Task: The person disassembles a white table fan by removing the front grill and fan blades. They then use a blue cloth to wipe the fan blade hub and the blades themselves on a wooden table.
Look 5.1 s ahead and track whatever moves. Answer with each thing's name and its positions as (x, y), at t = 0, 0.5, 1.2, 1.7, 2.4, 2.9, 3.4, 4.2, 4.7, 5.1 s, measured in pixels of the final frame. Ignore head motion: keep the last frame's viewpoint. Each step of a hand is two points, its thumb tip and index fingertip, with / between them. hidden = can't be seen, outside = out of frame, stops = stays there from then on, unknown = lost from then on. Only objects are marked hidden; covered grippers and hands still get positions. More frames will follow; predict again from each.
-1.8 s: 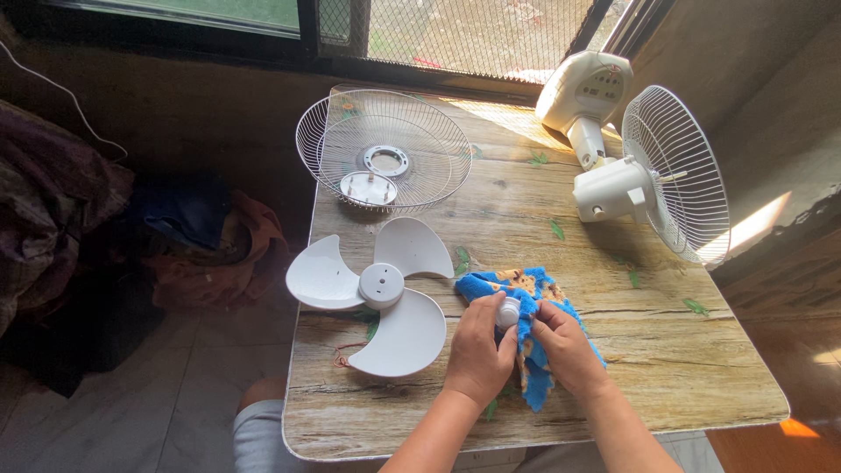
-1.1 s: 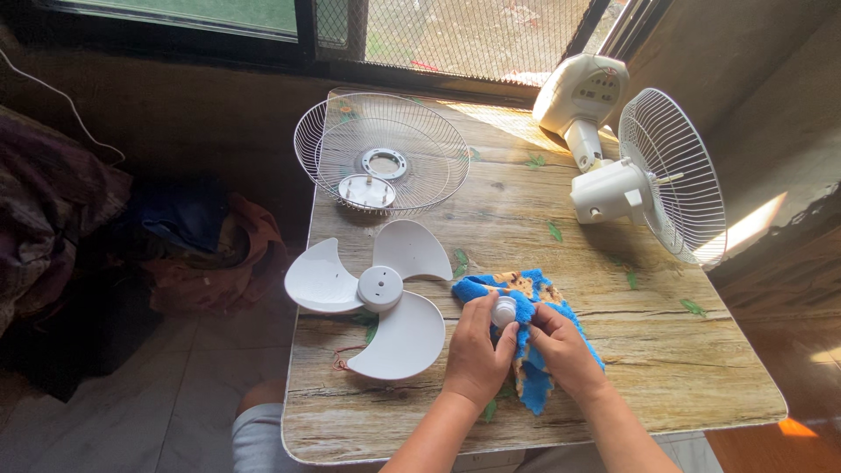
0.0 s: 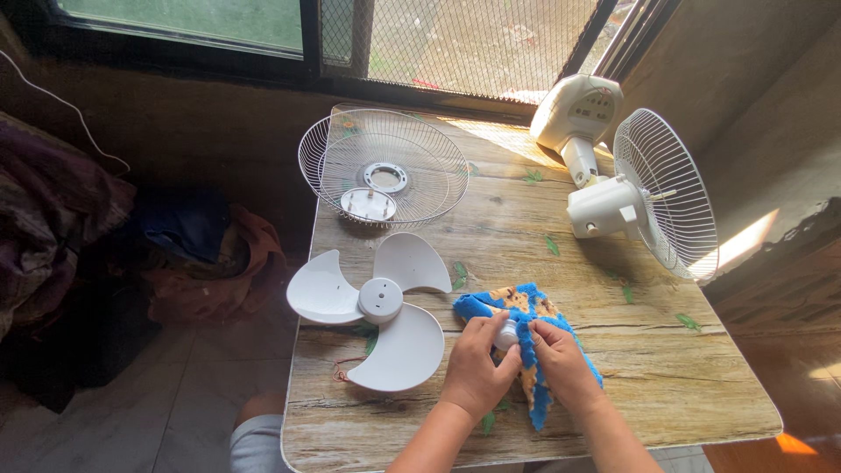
small white fan blade cap: (506, 335) (505, 315) (504, 308) (507, 309) (505, 307) (511, 323) (508, 317) (506, 319) (511, 312) (511, 324)
blue patterned cloth: (530, 339) (522, 331) (529, 319) (527, 319) (525, 321) (529, 318) stops
left hand: (517, 351)/(506, 313) (512, 330)/(495, 301) (510, 325)/(511, 292) (517, 323)/(502, 288) (516, 322)/(501, 287) (526, 337)/(514, 299) (522, 328)/(507, 299) (511, 333)/(513, 292) (518, 328)/(504, 295) (515, 340)/(518, 302)
right hand: (525, 332)/(516, 339) (526, 325)/(513, 312) (519, 309)/(507, 305) (524, 313)/(513, 308) (523, 315)/(511, 307) (528, 308)/(515, 307) (529, 321)/(520, 313) (522, 320)/(512, 317) (528, 318)/(514, 310) (523, 315)/(514, 319)

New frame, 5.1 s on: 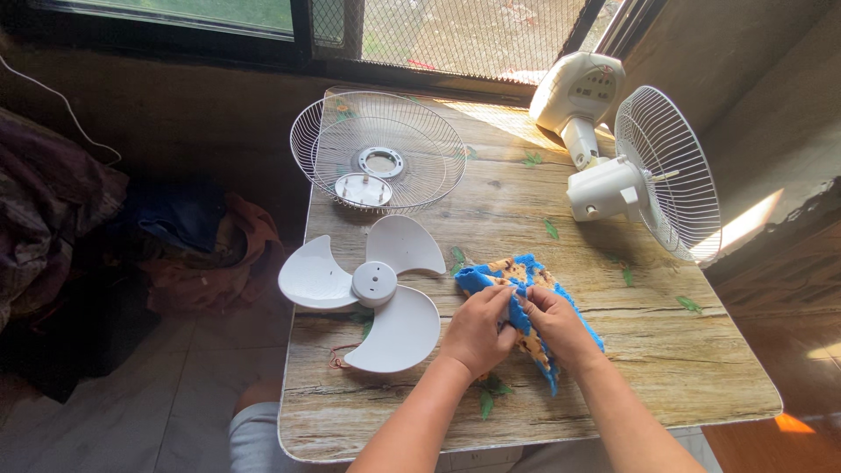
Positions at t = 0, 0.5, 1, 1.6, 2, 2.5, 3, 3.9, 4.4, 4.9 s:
blue patterned cloth: (528, 307) (526, 310) (529, 309) (527, 309) (528, 310) (531, 311) (531, 312) (702, 305) (552, 334) (553, 325)
left hand: (509, 324)/(513, 287) (512, 316)/(504, 277) (512, 324)/(512, 284) (515, 312)/(501, 281) (505, 318)/(500, 281) (510, 323)/(502, 286) (507, 323)/(500, 286) (516, 312)/(498, 280) stops
right hand: (518, 300)/(509, 304) (524, 305)/(511, 295) (525, 298)/(511, 299) (527, 300)/(514, 295) (516, 305)/(510, 303) (524, 296)/(512, 304) (511, 301)/(515, 314) (771, 287)/(751, 279) (511, 312)/(511, 289) (520, 295)/(508, 294)

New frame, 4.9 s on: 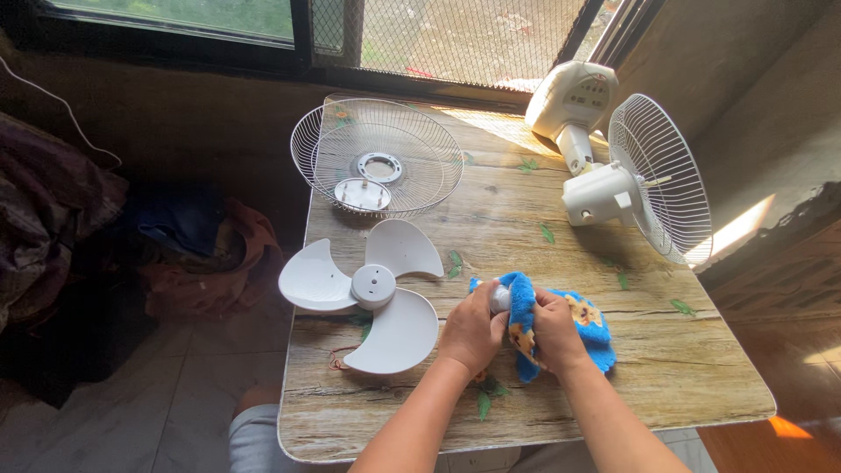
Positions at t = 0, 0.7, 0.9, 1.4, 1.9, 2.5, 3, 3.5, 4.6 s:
small white fan blade cap: (499, 300) (506, 302) (505, 301) (509, 302) (506, 306) (507, 304) (508, 303) (507, 304) (513, 310)
left hand: (506, 315)/(494, 281) (503, 321)/(501, 285) (502, 321)/(500, 284) (506, 320)/(504, 283) (508, 323)/(507, 286) (501, 324)/(509, 291) (505, 323)/(508, 289) (505, 322)/(505, 288) (498, 326)/(519, 290)
right hand: (519, 296)/(507, 295) (518, 304)/(508, 292) (517, 312)/(510, 293) (524, 305)/(513, 295) (520, 301)/(508, 291) (514, 305)/(507, 297) (516, 312)/(509, 300) (520, 316)/(510, 297) (528, 303)/(518, 301)

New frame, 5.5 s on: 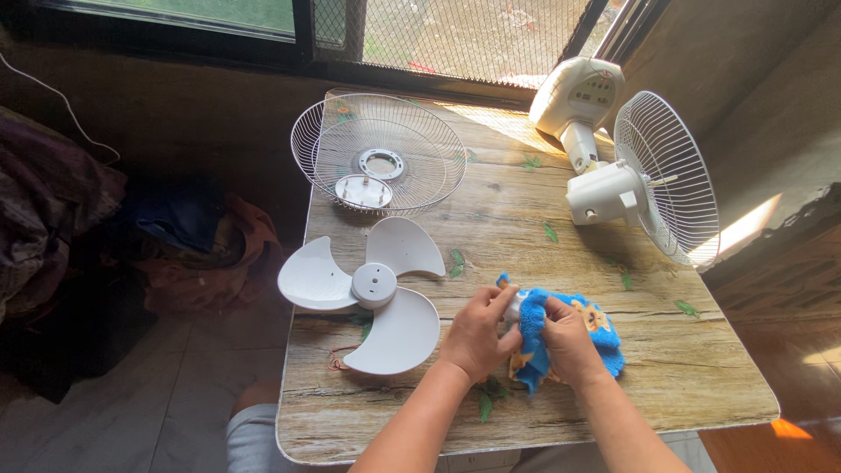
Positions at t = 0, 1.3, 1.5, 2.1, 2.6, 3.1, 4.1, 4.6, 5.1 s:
left hand: (520, 330)/(515, 284) (507, 322)/(514, 295) (500, 317)/(509, 289) (510, 325)/(503, 276) (517, 321)/(514, 278) (511, 327)/(515, 285) (503, 312)/(508, 293) stops

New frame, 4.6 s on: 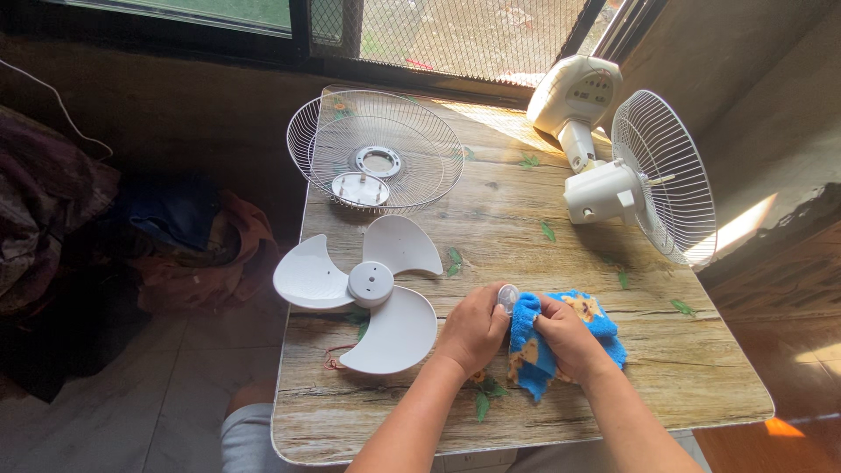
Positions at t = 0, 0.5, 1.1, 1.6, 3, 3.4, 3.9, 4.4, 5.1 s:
left hand: (502, 306)/(506, 286) (504, 309)/(507, 294) (512, 323)/(507, 295) (510, 318)/(504, 287) (505, 319)/(508, 287) (509, 323)/(503, 291) (510, 317)/(500, 285) (510, 321)/(499, 287) (502, 315)/(489, 294)
right hand: (523, 311)/(512, 305) (524, 305)/(512, 304) (525, 302)/(513, 302) (522, 310)/(513, 301) (519, 310)/(511, 299) (520, 302)/(508, 299) (526, 317)/(513, 298) (544, 286)/(523, 289) (517, 335)/(511, 306)

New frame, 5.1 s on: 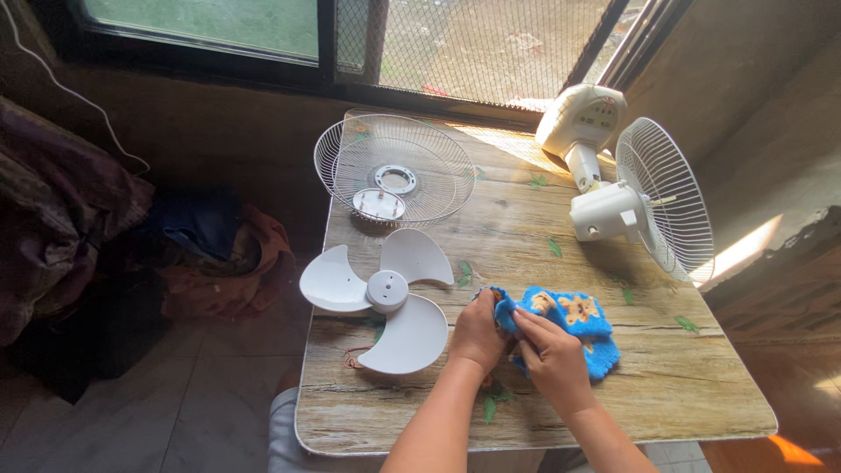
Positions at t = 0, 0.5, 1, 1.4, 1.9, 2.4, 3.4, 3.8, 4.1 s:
left hand: (507, 321)/(496, 302) (503, 319)/(493, 304) (512, 328)/(497, 309) (517, 329)/(504, 309) (507, 321)/(501, 286) (507, 322)/(506, 288) (511, 323)/(508, 287) (504, 324)/(508, 289) (508, 325)/(510, 294)
right hand: (521, 339)/(516, 312) (506, 308)/(507, 295) (522, 328)/(528, 319) (528, 301)/(524, 303) (559, 304)/(553, 304) (578, 307)/(574, 298) (550, 383)/(525, 356) (566, 310)/(571, 298) (528, 315)/(532, 308)

